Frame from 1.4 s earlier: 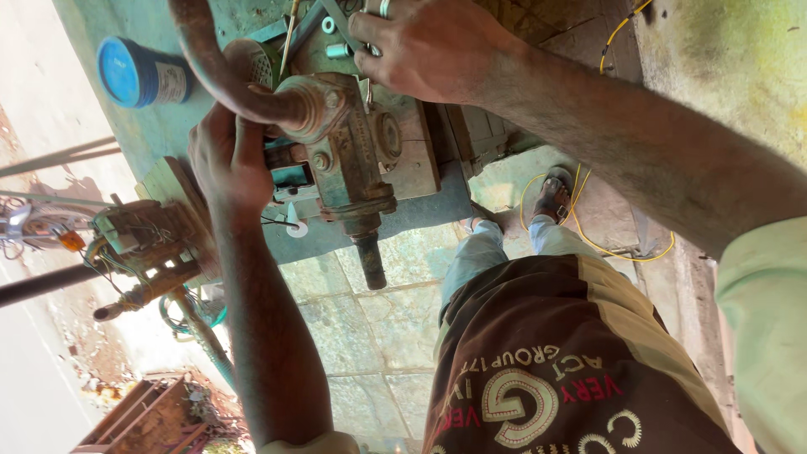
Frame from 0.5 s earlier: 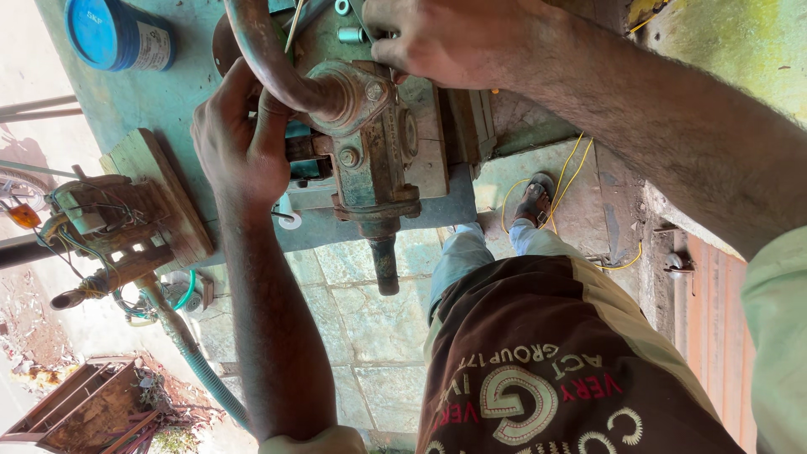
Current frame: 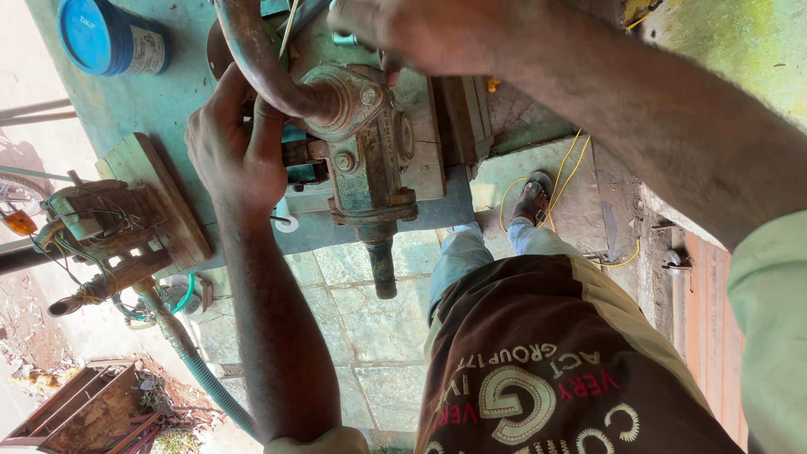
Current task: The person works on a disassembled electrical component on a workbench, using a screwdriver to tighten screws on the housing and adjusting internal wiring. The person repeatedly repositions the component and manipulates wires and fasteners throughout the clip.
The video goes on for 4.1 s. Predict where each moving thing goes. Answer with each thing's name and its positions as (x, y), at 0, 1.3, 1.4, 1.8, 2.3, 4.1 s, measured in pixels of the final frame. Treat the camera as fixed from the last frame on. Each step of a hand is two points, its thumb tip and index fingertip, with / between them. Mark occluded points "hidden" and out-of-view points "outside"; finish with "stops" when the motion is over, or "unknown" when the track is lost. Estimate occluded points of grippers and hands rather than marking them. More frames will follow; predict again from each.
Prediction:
small metal wrench: (383, 63) (387, 86) (387, 86) (411, 110) (389, 73) (387, 41)
rusty pump assembly with curved pipe: (361, 151) (358, 149) (358, 149) (360, 148) (361, 146) (358, 133)
left hand: (276, 77)/(275, 72) (272, 83)/(282, 80) (272, 80)/(282, 78) (275, 80)/(283, 81) (274, 81)/(285, 81) (266, 61)/(276, 58)
right hand: (359, 45)/(352, 23) (371, 58)/(379, 42) (371, 61)/(379, 47) (414, 112)/(435, 130) (384, 53)/(405, 37) (352, 47)/(365, 49)

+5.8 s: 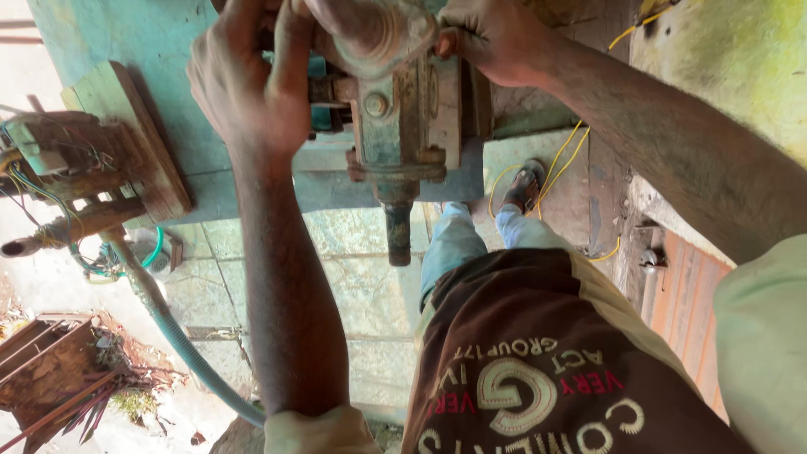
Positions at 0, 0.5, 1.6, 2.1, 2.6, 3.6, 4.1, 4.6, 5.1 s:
small metal wrench: hidden (428, 22) hidden hidden (428, 12) (487, 194) (383, 157) (351, 137) (351, 126)
rusty pump assembly with curved pipe: (388, 98) (387, 100) (389, 96) (389, 95) (381, 97) (329, 109) (276, 80) (251, 72) (270, 84)
left hand: outside (298, 2)/(302, 12) outside/(293, 10) outside outside (245, 124)/(236, 105) (214, 110)/(208, 86) (218, 103)/(219, 86) (93, 17)/(100, 27)
right hand: (400, 44)/(428, 44) (393, 14)/outside unknown

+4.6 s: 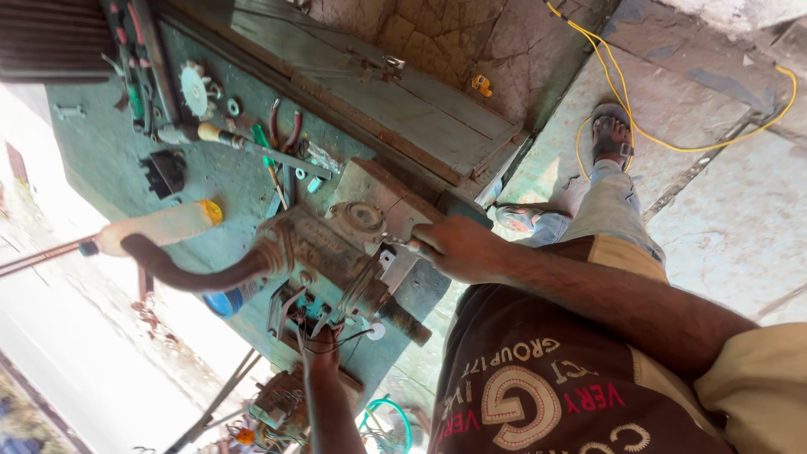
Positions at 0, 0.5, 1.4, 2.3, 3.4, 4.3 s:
small metal wrench: (396, 242) (390, 235) (397, 236) (398, 247) (411, 221) (404, 240)
rusty pump assembly with curved pipe: (318, 262) (318, 262) (323, 261) (328, 257) (332, 254) (334, 252)
left hand: (324, 297)/(319, 285) (226, 313)/(235, 315) (253, 286)/(257, 250) (293, 278)/(251, 231) (310, 257)/(260, 228) (309, 252)/(264, 230)
right hand: (408, 247)/(422, 249) (401, 241)/(405, 233) (428, 249)/(417, 231) (422, 294)/(411, 252) (426, 238)/(434, 235) (429, 257)/(426, 244)

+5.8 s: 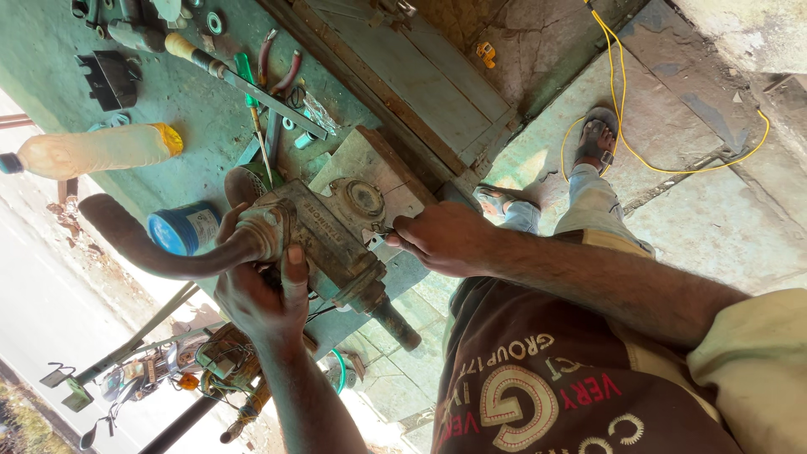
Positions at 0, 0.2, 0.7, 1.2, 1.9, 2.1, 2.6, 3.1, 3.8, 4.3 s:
small metal wrench: (385, 233) (385, 230) (383, 241) (386, 225) (381, 227) (388, 223) (399, 220) (382, 217) (386, 222) (389, 221)
left hand: (295, 251)/(253, 218) (297, 249)/(249, 216) (300, 244)/(254, 219) stops
right hand: (392, 247)/(417, 245) (391, 243)/(417, 241) (382, 245)/(396, 273) (395, 225)/(415, 228) (387, 226)/(406, 243) (390, 222)/(412, 246) (405, 217)/(428, 225) (388, 219)/(396, 211) (394, 234)/(403, 219) (394, 227)/(407, 223)

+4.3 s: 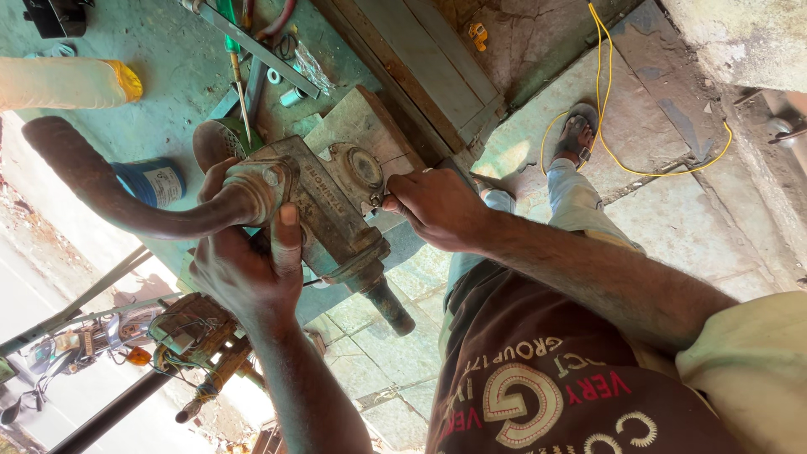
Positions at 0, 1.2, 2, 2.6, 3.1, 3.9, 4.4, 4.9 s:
small metal wrench: (381, 199) (374, 162) (378, 174) (353, 146) (369, 160) (394, 184) stops
left hand: (293, 210)/(242, 180) (274, 213)/(237, 190) (277, 217)/(232, 182) (285, 218)/(243, 180) stops
right hand: (386, 206)/(400, 203) (406, 196)/(390, 154) (402, 233)/(377, 172) (376, 156)/(362, 128) (353, 118)/(349, 102) (415, 214)/(400, 206) (419, 211)/(405, 207) (409, 227)/(400, 205)

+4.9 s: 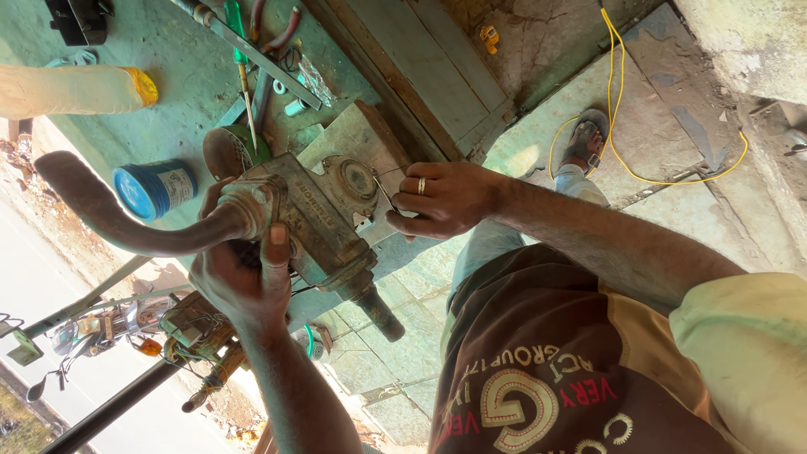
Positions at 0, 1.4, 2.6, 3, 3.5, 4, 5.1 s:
small metal wrench: (386, 195) (384, 189) (516, 151) (503, 175) (496, 173) (490, 170) (496, 174)
rusty pump assembly with curved pipe: (303, 224) (316, 216) (333, 181) stops
left hand: (277, 230)/(239, 195) (289, 215)/(245, 185) (285, 235)/(273, 217) (284, 225)/(286, 216) (281, 207)/(302, 207) (284, 210)/(298, 204) (276, 231)/(286, 222)
right hand: (401, 236)/(391, 215) (392, 206)/(385, 192) (510, 165)/(508, 139) (514, 197)/(509, 182) (492, 184)/(475, 168) (497, 189)/(496, 185) (509, 202)/(505, 196)

